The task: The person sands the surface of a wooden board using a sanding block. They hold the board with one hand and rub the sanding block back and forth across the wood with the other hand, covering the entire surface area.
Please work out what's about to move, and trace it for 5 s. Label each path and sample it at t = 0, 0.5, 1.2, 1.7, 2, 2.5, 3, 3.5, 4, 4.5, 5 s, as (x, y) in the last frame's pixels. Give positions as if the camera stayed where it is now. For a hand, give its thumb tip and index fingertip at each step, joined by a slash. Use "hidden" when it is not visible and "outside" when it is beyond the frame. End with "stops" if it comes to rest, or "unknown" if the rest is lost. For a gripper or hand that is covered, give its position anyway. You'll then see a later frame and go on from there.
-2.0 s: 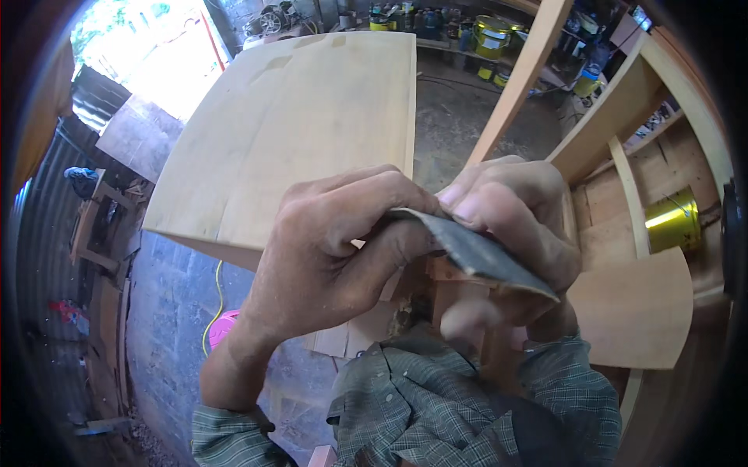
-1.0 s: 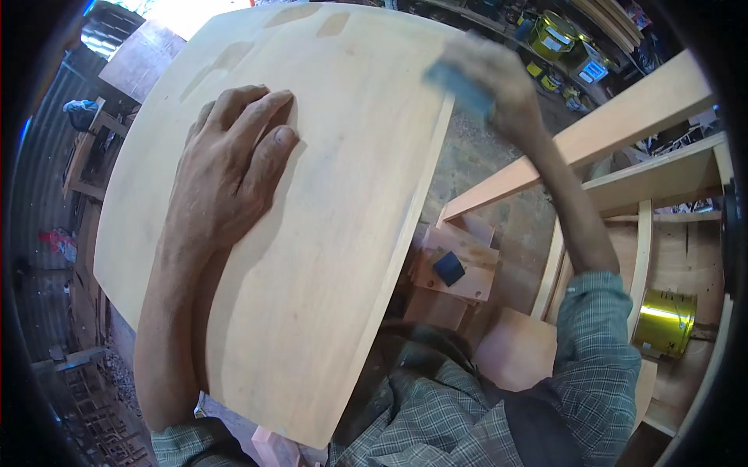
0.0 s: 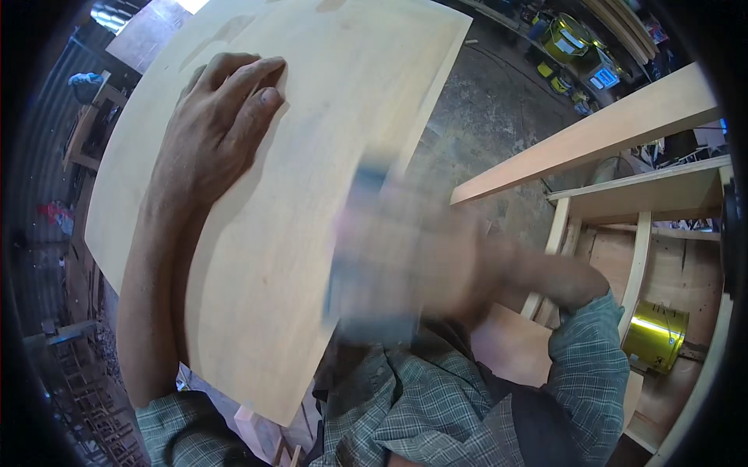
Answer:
dark grey sandpaper sheet: (372, 251) (471, 88) (441, 114) (331, 342) (410, 110) (396, 200) (487, 47) (561, 37) (425, 120) (463, 51) (474, 22)
left hand: (282, 87)/(278, 62) (283, 90)/(290, 68) (276, 98)/(279, 88) (271, 91)/(270, 81) (268, 91)/(270, 68) (258, 93)/(262, 68) (271, 89)/(276, 63) (266, 85)/(269, 63) (258, 89)/(261, 65) stops
right hand: (403, 215)/(379, 191) (477, 121)/(447, 90) (461, 181)/(412, 164) (375, 332)/(325, 324) (418, 144)/(375, 129) (425, 153)/(377, 146) (473, 73)/(445, 47) (551, 57)/(543, 23) (452, 94)/(416, 79) (481, 54)/(446, 33) (497, 46)/(483, 22)

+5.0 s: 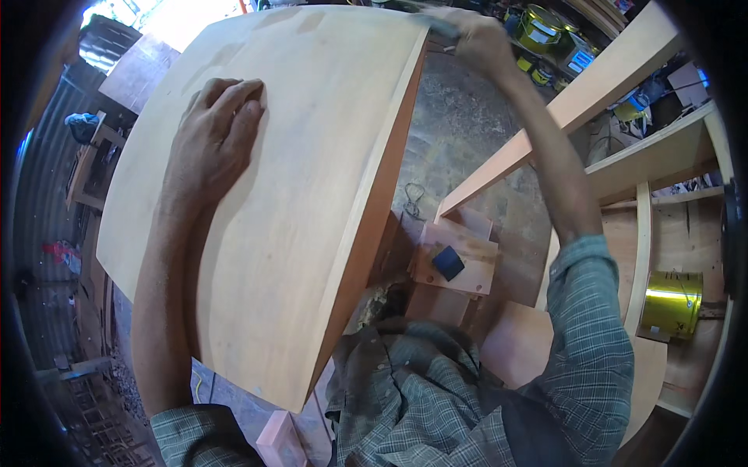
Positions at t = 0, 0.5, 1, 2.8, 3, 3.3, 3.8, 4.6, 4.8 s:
dark grey sandpaper sheet: (437, 26) (334, 292) (469, 231) (511, 0) outside (593, 6) (511, 8) (496, 86) (487, 107)
left hand: (254, 101)/(257, 84) (257, 97)/(256, 76) (203, 231)/(245, 168) (161, 216)/(147, 177) (165, 212)/(152, 173) (155, 215)/(144, 178) (155, 211)/(143, 177) (157, 214)/(143, 179) (164, 212)/(152, 173)
right hand: (461, 44)/(445, 24) (367, 317)/(322, 305) (505, 251)/(504, 219) (499, 43)/(500, 45) (534, 20)/(526, 27) (507, 19)/(503, 28) (534, 15)/(532, 28) (506, 82)/(511, 80) (512, 78)/(520, 80)

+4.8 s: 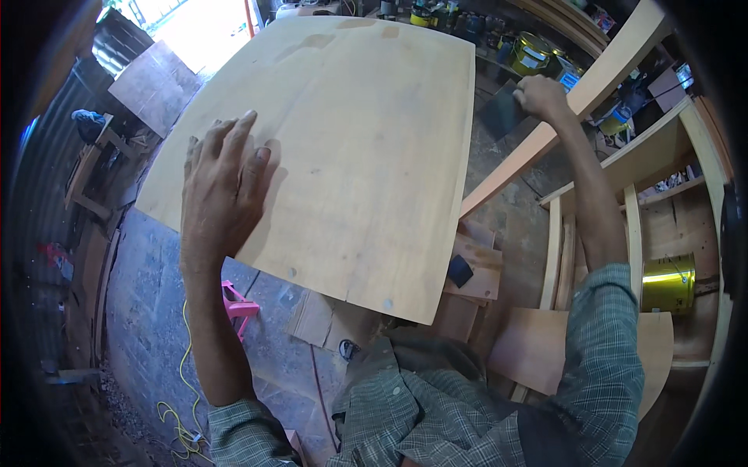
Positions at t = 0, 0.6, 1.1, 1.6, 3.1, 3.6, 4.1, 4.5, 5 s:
dark grey sandpaper sheet: (503, 111) (391, 70) (365, 117) (352, 115) (336, 37) (306, 45) (275, 85) (294, 76) (355, 55)
left hand: (259, 151)/(248, 115) (253, 159)/(238, 126) (190, 137)/(195, 115) (192, 136)/(199, 114) (174, 139)/(206, 135) (168, 139)/(200, 143) (170, 139)/(203, 142) (169, 135)/(203, 142) (168, 133)/(204, 142)
right hand: (521, 88)/(526, 90) (417, 76)/(410, 65) (376, 125)/(353, 99) (372, 143)/(333, 105) (340, 49)/(335, 38) (306, 55)/(306, 44) (280, 86)/(278, 64) (300, 81)/(293, 57) (353, 61)/(355, 46)

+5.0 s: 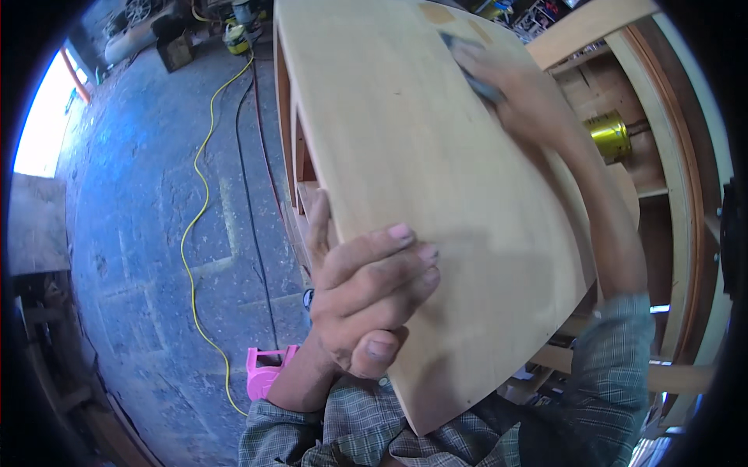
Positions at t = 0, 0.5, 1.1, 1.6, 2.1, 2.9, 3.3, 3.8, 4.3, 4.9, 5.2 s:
dark grey sandpaper sheet: (471, 67) (452, 28) (453, 69) (452, 107) (447, 46) (424, 66) (413, 53) (425, 38) (450, 61) (446, 54) (448, 36)
left hand: (388, 330)/(433, 277) (376, 333)/(430, 278) (356, 347)/(416, 285) (352, 353)/(413, 286) (361, 339)/(422, 276) (356, 351)/(401, 283) outside (347, 0)/outside outside outside outside
right hand: (480, 78)/(456, 50) (469, 56)/(454, 38) (475, 87)/(439, 54) (463, 121)/(441, 90) (420, 80)/(430, 33) (412, 106)/(396, 61) (409, 72)/(398, 24) (421, 55)/(415, 15) (442, 57)/(431, 19) (442, 51)/(428, 13) (450, 41)/(440, 10)

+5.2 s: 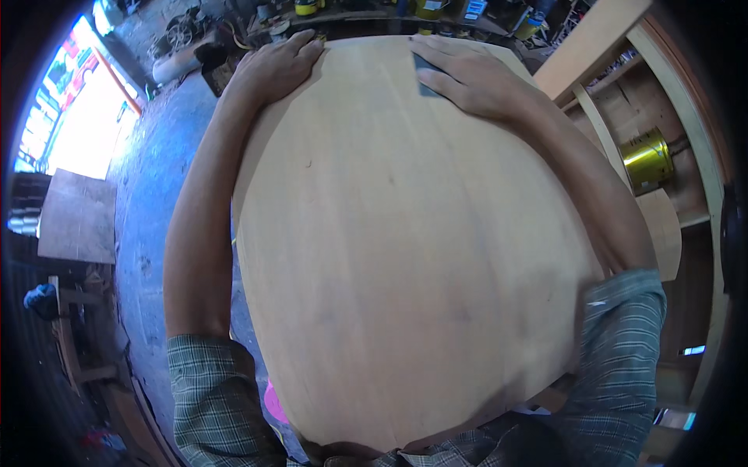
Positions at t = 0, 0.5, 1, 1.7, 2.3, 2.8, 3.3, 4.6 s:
dark grey sandpaper sheet: (429, 70) (446, 78) (420, 80) (405, 91) (405, 62) (450, 89) (426, 66) (440, 71)
right hand: (426, 77)/(420, 42) (440, 81)/(425, 49) (422, 86)/(408, 47) (411, 94)/(391, 57) (389, 73)/(391, 40) (437, 89)/(432, 54) (414, 67)/(416, 45) (422, 69)/(419, 40)

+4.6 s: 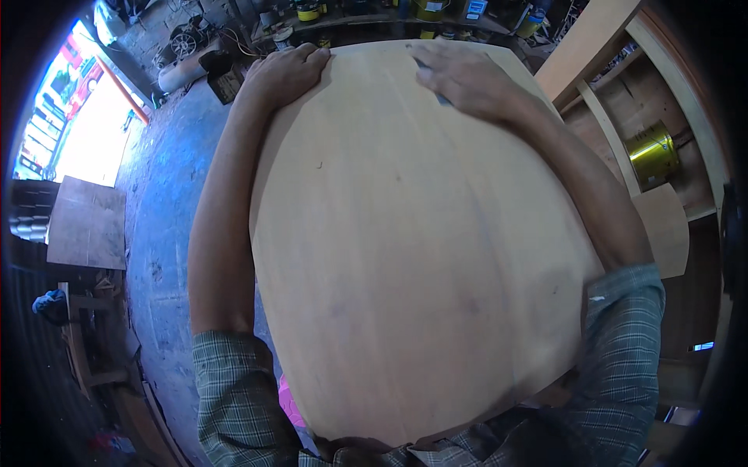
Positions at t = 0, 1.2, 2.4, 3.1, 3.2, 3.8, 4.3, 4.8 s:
dark grey sandpaper sheet: (432, 75) (393, 91) (435, 67) (484, 99) (476, 92) (450, 68) (477, 92) (464, 80)
right hand: (414, 74)/(410, 45) (364, 93)/(373, 49) (421, 71)/(423, 43) (469, 114)/(462, 80) (464, 98)/(459, 69) (431, 81)/(441, 48) (457, 96)/(459, 60) (436, 84)/(444, 53)

